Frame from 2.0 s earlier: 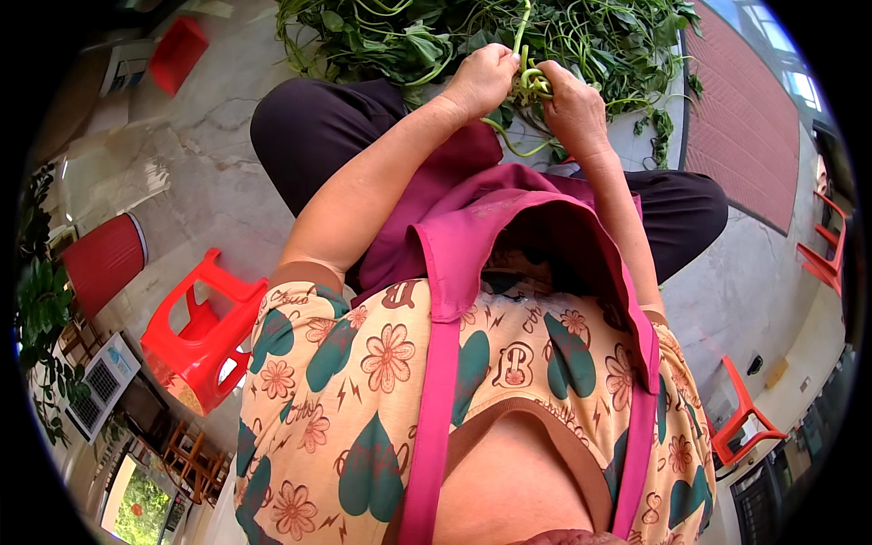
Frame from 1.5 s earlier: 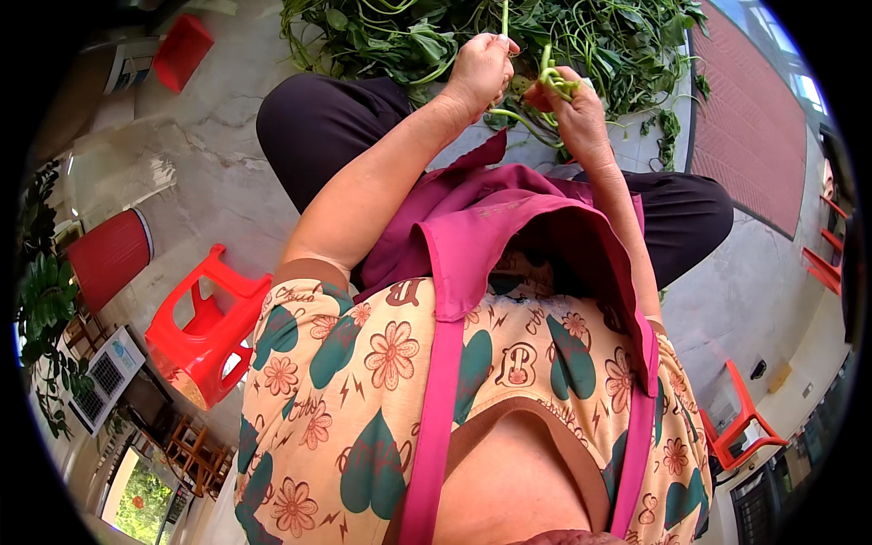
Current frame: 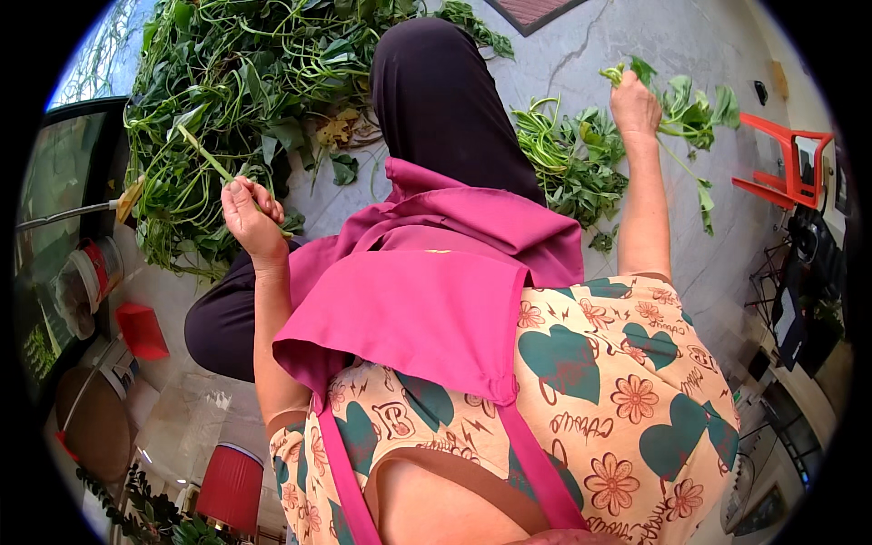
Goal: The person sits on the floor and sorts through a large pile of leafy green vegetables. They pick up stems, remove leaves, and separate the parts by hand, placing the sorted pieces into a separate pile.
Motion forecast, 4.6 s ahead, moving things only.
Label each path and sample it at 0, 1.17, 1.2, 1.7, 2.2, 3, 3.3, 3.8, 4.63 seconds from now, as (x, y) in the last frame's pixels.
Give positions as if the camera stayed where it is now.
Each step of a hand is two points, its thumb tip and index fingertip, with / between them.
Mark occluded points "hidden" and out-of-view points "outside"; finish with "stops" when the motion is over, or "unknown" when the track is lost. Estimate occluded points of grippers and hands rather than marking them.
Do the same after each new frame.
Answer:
short green vine stem: (213, 162) (274, 122) (274, 105) (635, 62) hidden hidden hidden hidden hidden
branched green vine: hidden hidden hidden hidden hidden (157, 139) (183, 155) (195, 180) (137, 272)
left hand: (232, 182)/(250, 187) (298, 183)/(278, 173) (290, 180)/(264, 167) (289, 179)/(273, 165) (285, 190)/(270, 176) (275, 225)/(269, 224) (265, 218)/(254, 211) (221, 178)/(224, 176) (128, 285)/(166, 280)
right hand: (616, 79)/(622, 78) (256, 75)/(250, 85) (272, 50)/(264, 59) (637, 49)/(632, 51) unknown

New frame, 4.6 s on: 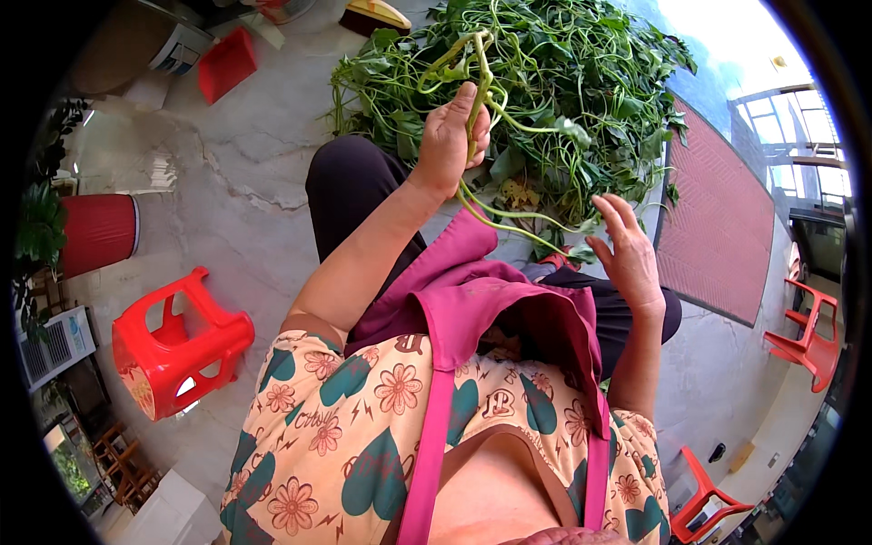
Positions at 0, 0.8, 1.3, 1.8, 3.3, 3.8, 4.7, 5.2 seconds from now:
branched green vine: (480, 98) (536, 188) (519, 191) (494, 192) (479, 203) (491, 178) (507, 194) (514, 211)
large bunch of leafy stalks: hidden hidden (604, 187) (538, 200) (610, 200) (517, 207) (558, 224) (558, 227)
left hand: (463, 84)/(474, 133) (503, 215)/(491, 238) (496, 195)/(483, 243) (476, 176)/(475, 229) (475, 179)/(472, 216) (502, 163)/(505, 183) (531, 214)/(519, 217) (522, 247)/(517, 243)
right hand: (595, 239)/(601, 199) (565, 169)/(563, 171) (594, 176)/(577, 179) (516, 191)/(488, 175) (610, 193)/(603, 202) (503, 211)/(508, 206) (540, 212)/(552, 216) (536, 212)/(548, 215)

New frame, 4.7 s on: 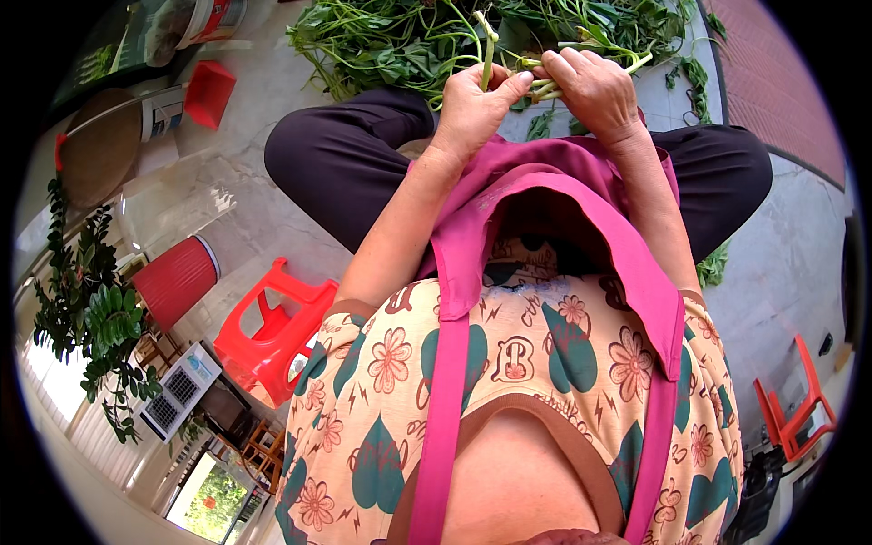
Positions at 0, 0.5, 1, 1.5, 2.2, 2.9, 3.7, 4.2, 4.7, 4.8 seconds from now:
branched green vine: (488, 65) (511, 81) (479, 67) (476, 64) (403, 59) hidden hidden hidden hidden hidden
long green vine: hidden hidden hidden hidden hidden (505, 22) (599, 33) (682, 60) hidden (772, 48)
large bunch of leafy stalks: (572, 78) (576, 82) (569, 92) (559, 97) (552, 92) (512, 85) (834, 258) (848, 297) hidden hidden
left hand: (527, 76)/(517, 86) (536, 119)/(532, 117) (480, 77)/(477, 78) (503, 85)/(501, 77) (433, 56)/(433, 62) outside (787, 215)/(767, 178) (430, 37)/(426, 5) (376, 1)/outside outside
right hand: (543, 71)/(559, 69) (541, 72)/(556, 71) (532, 83)/(539, 84) (522, 95)/(537, 92) (526, 82)/(541, 81) (496, 88)/(503, 72) unknown

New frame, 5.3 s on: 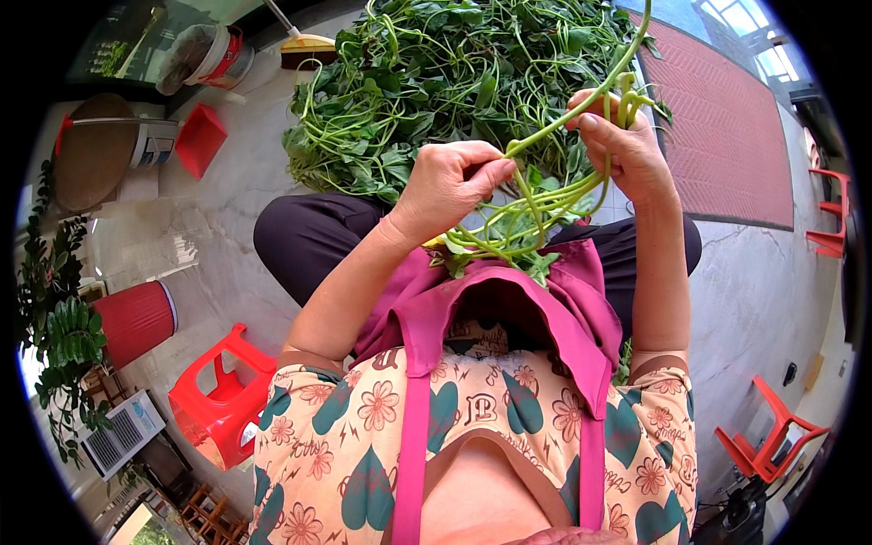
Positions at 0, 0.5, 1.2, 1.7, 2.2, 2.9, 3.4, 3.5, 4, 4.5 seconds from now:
long green vine: (525, 144) (437, 163) (478, 175) (427, 157) (440, 174) (455, 179) (467, 189) (465, 186) (455, 174) (391, 169)
large bunch of leafy stalks: (616, 123) (648, 129) (517, 163) (481, 188) (473, 196) (520, 184) (521, 194) (520, 195) (508, 197) (665, 174)
left hand: (509, 164)/(507, 173) (432, 176)/(435, 200) (472, 175)/(475, 198) (423, 133)/(441, 139) (446, 156)/(455, 165) (478, 173)/(462, 187) (478, 193)/(477, 200) (479, 191)/(477, 197) (464, 187)/(468, 193) (388, 150)/(410, 143)
right hand: (586, 115)/(574, 102) (640, 108)/(643, 114) (503, 157)/(496, 152) (465, 186)/(467, 176) (470, 203)/(476, 188) (509, 183)/(511, 175) (508, 194)/(508, 187) (506, 194)/(509, 191) (492, 193)/(499, 181) (762, 207)/(755, 206)

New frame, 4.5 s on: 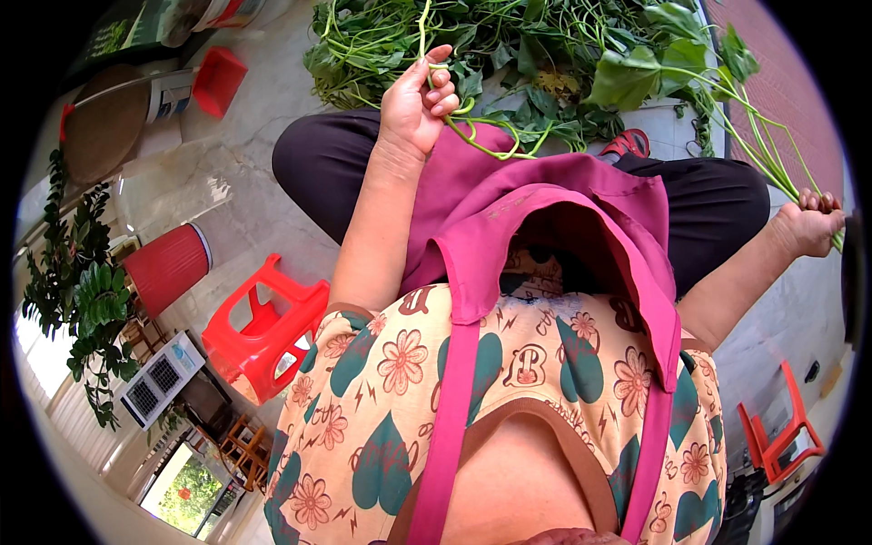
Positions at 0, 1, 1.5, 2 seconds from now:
long green vine: (431, 79) (505, 92) (396, 38) (383, 48)
large bunch of leafy stalks: (743, 123) (637, 63) (789, 165) (725, 334)
left hand: (425, 58)/(451, 51) (495, 105)/(501, 92) (379, 51)/(397, 35) (377, 28)/(394, 15)
right hand: (836, 195)/(829, 190) (626, 63)/(631, 64) unknown

